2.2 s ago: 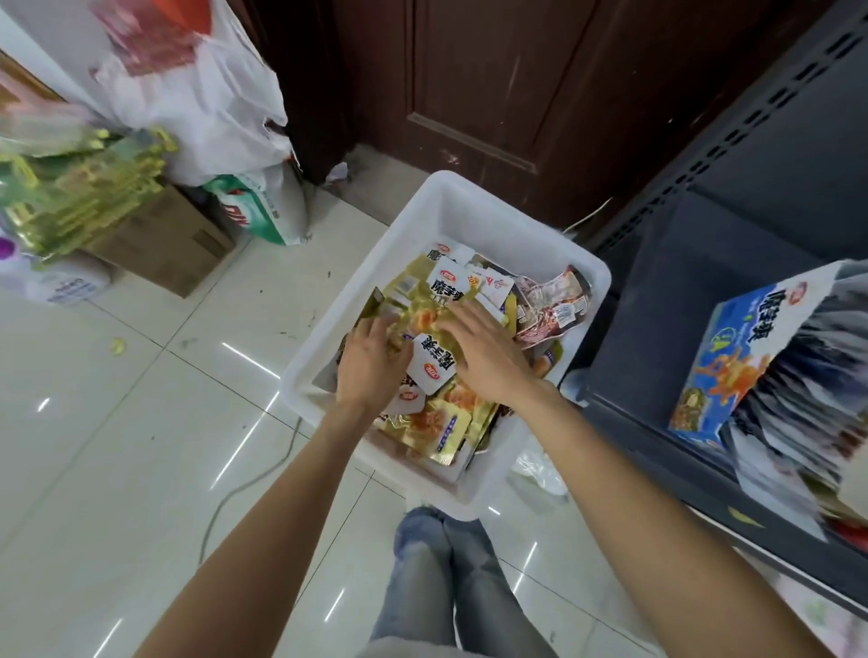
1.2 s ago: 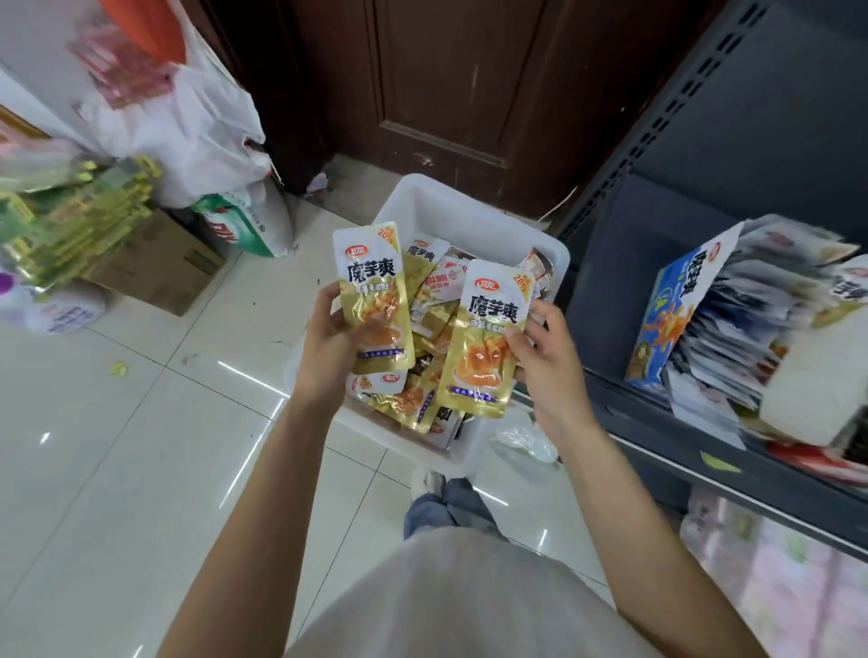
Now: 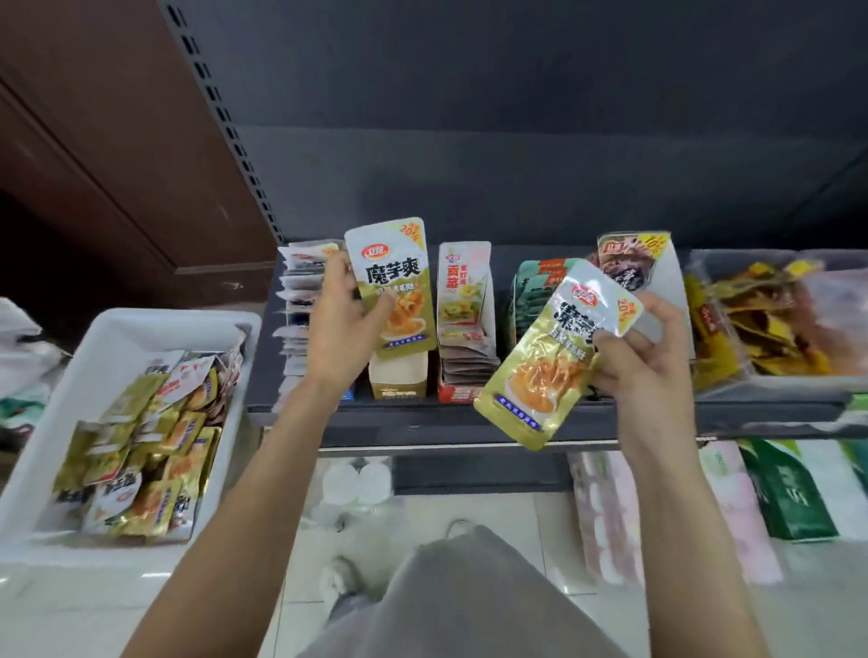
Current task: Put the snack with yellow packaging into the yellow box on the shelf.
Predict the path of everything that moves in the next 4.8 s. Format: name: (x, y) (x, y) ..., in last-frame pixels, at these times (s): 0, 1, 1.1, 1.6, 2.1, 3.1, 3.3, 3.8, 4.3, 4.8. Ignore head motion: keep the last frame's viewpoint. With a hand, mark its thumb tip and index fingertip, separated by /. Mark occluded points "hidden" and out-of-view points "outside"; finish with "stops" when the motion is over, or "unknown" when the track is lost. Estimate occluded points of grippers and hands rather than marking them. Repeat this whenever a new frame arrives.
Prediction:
yellow konjac snack packet: (393, 288) (399, 375) (400, 375) (395, 381) hidden hidden hidden hidden hidden hidden
yellow konjac snack packet: (559, 353) (398, 332) (397, 351) (396, 372) hidden hidden hidden hidden hidden hidden
yellow konjac snack packet: (141, 388) (141, 388) (141, 388) (141, 388) (141, 388) (143, 400) (158, 397) (93, 401) (174, 367) (340, 240)
yellow konjac snack packet: hidden hidden hidden hidden hidden (184, 383) (187, 386) (133, 399) (264, 384) (385, 349)
left hand: (395, 291)/(375, 261) (375, 365)/(379, 361) (372, 368)/(375, 363) (349, 370)/(346, 366) (59, 469)/(51, 461) (135, 413)/(118, 400) (155, 406)/(131, 387) (51, 406)/(46, 388) (127, 359)/(105, 323) (314, 235)/(292, 205)
right hand: (598, 327)/(629, 294) (418, 310)/(410, 303) (418, 332)/(408, 328) (419, 343)/(400, 334) (154, 437)/(139, 436) (158, 420)/(183, 395) (173, 423)/(181, 392) (130, 395)/(146, 359) (296, 372)/(315, 318) (404, 340)/(404, 339)

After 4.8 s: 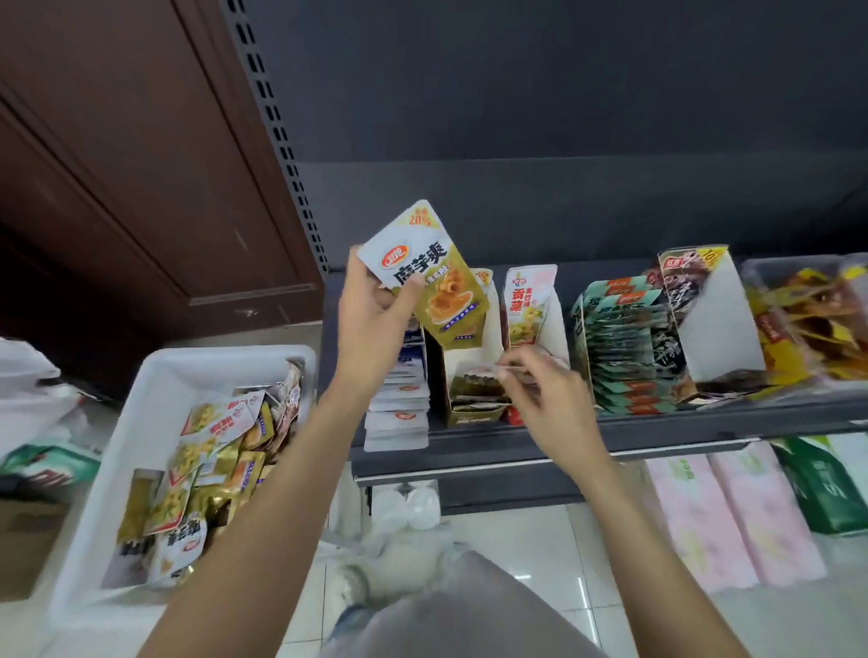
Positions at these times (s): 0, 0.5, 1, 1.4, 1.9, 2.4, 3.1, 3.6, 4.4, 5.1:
yellow konjac snack packet: (427, 274) (491, 350) (479, 391) hidden hidden hidden hidden hidden hidden hidden
yellow konjac snack packet: (481, 380) (482, 396) (482, 403) hidden hidden hidden hidden hidden hidden hidden
pink and white snack packet: hidden hidden hidden hidden (199, 414) (199, 414) (166, 451) (138, 482) (423, 285) (567, 325)
pink and white snack packet: (214, 437) (214, 437) (214, 437) (214, 437) (214, 437) (214, 437) (211, 435) (220, 422) (586, 360) (681, 303)
left hand: (418, 273)/(401, 246) (493, 329)/(498, 311) (490, 367)/(487, 374) (356, 380)/(367, 386) (195, 535)/(180, 517) (198, 518)/(189, 504) (192, 486)/(168, 483) (161, 503)/(137, 481) (426, 297)/(410, 263) (571, 328)/(570, 320)
right hand: (500, 370)/(500, 370) (510, 392)/(504, 390) (516, 388)/(508, 385) (441, 369)/(429, 359) (234, 503)/(221, 501) (229, 503)/(238, 469) (210, 446)/(185, 430) (208, 412)/(214, 404) (589, 390)/(607, 371) (712, 303)/(705, 297)

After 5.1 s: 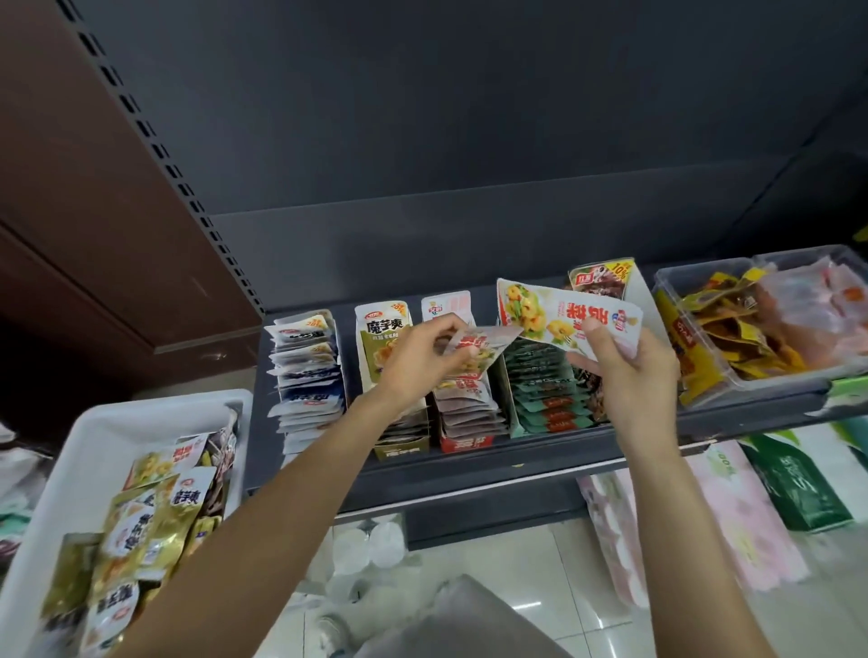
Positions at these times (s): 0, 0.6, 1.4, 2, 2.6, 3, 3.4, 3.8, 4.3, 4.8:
pink and white snack packet: (477, 349) (452, 383) hidden hidden hidden hidden hidden hidden hidden hidden
pink and white snack packet: (568, 320) (460, 365) hidden hidden hidden hidden hidden hidden hidden hidden
yellow konjac snack packet: (125, 536) (125, 536) (125, 536) (122, 542) (154, 533) (81, 514) (84, 469) (251, 345) (348, 273) (396, 378)
yellow konjac snack packet: (178, 516) (178, 516) (178, 516) (182, 521) (186, 514) (149, 493) (189, 486) (436, 355) (484, 270) (433, 298)
left hand: (477, 352)/(474, 345) (452, 389)/(455, 381) (112, 530)/(110, 518) (132, 548)/(137, 531) (152, 546)/(160, 516) (62, 515)/(61, 500) (54, 480)/(64, 467) (218, 376)/(241, 352) (349, 301)/(299, 255) (380, 371)/(363, 376)
right hand: (589, 320)/(584, 314) (444, 335)/(438, 337) (136, 508)/(121, 504) (168, 560)/(171, 537) (191, 511)/(186, 478) (151, 487)/(156, 450) (201, 445)/(178, 431) (451, 335)/(446, 321) (493, 271)/(505, 241) (460, 289)/(463, 284)

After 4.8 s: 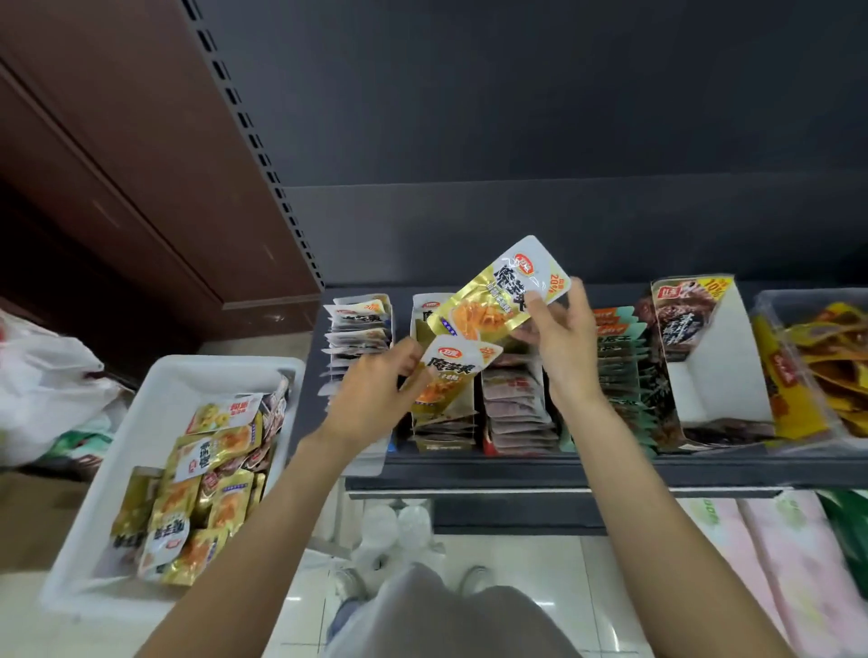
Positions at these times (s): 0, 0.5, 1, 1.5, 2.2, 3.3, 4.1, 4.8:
yellow konjac snack packet: (448, 376) (442, 360) (433, 419) (436, 416) hidden hidden hidden hidden
yellow konjac snack packet: (498, 297) (493, 293) (474, 308) (438, 399) hidden hidden hidden hidden
yellow konjac snack packet: (168, 526) (168, 526) (168, 526) (168, 526) (168, 526) (131, 487) (252, 335) (441, 385)
yellow konjac snack packet: (217, 446) (217, 446) (217, 446) (217, 446) (217, 446) (210, 424) (485, 331) (485, 299)
left hand: (432, 366)/(415, 369) (427, 357)/(427, 345) (411, 411)/(424, 403) (402, 404)/(425, 396) (147, 495)/(144, 473) (118, 485)/(126, 475) (214, 334)/(204, 318) (450, 371)/(470, 360)
right hand: (528, 291)/(533, 286) (527, 286)/(532, 278) (503, 296)/(507, 287) (463, 385)/(447, 380) (205, 484)/(195, 476) (193, 420)/(214, 390) (509, 319)/(511, 299) (522, 292)/(517, 286)

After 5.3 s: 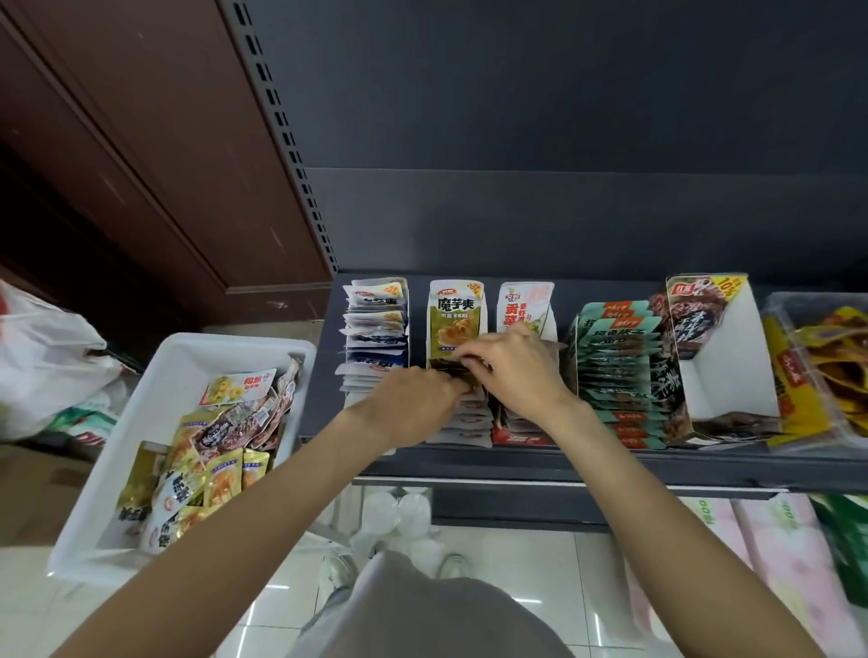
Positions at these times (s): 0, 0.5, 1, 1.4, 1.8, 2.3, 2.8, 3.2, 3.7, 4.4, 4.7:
yellow konjac snack packet: hidden (180, 531) (180, 531) (189, 532) (167, 493) (135, 471) (161, 368) (304, 353) (447, 331) (457, 375) (454, 384)
yellow konjac snack packet: hidden hidden hidden (256, 480) (240, 452) (222, 480) (313, 454) (526, 408) (587, 321) (451, 335) (454, 369)
left hand: (461, 390)/(469, 381) (344, 380)/(354, 375) (131, 474)/(134, 460) (189, 532)/(217, 491) (185, 493)/(185, 481) (151, 504)/(170, 443) (189, 384)/(174, 364) (309, 333)/(299, 325) (450, 328)/(444, 311) (448, 372)/(454, 369) (414, 352)/(420, 343)
right hand: (461, 354)/(450, 347) (424, 355)/(406, 349) (206, 473)/(202, 464) (242, 497)/(253, 472) (241, 463)/(258, 456) (205, 516)/(234, 472) (364, 459)/(351, 448) (567, 427)/(577, 406) (623, 339)/(631, 320) (460, 315)/(445, 311) (481, 327)/(464, 309)

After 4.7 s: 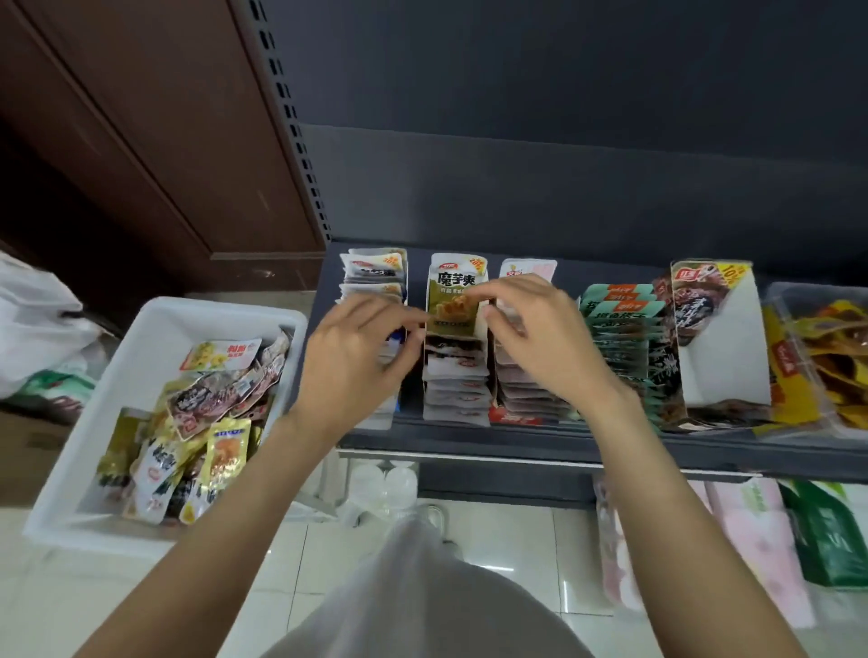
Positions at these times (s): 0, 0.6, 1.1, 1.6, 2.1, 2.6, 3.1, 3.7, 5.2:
yellow konjac snack packet: (156, 475) (156, 475) (170, 451) (165, 463) (76, 403) (299, 242) (464, 322) (460, 341) hidden
yellow konjac snack packet: (217, 468) (217, 468) (232, 484) (207, 401) (180, 398) (526, 305) (610, 274) (483, 265) hidden
left hand: (415, 327)/(421, 318) (131, 494)/(135, 479) (181, 457)/(158, 430) (160, 462)/(153, 441) (47, 443)/(59, 415) (267, 237)/(271, 227) (453, 317)/(476, 314) (437, 353)/(458, 356) (163, 458)/(147, 432)
right hand: (486, 304)/(469, 284) (220, 467)/(203, 458) (236, 477)/(200, 455) (203, 403)/(210, 366) (181, 376)/(195, 349) (545, 316)/(606, 295) (646, 284)/(693, 270) (509, 251)/(520, 241) (207, 436)/(198, 438)

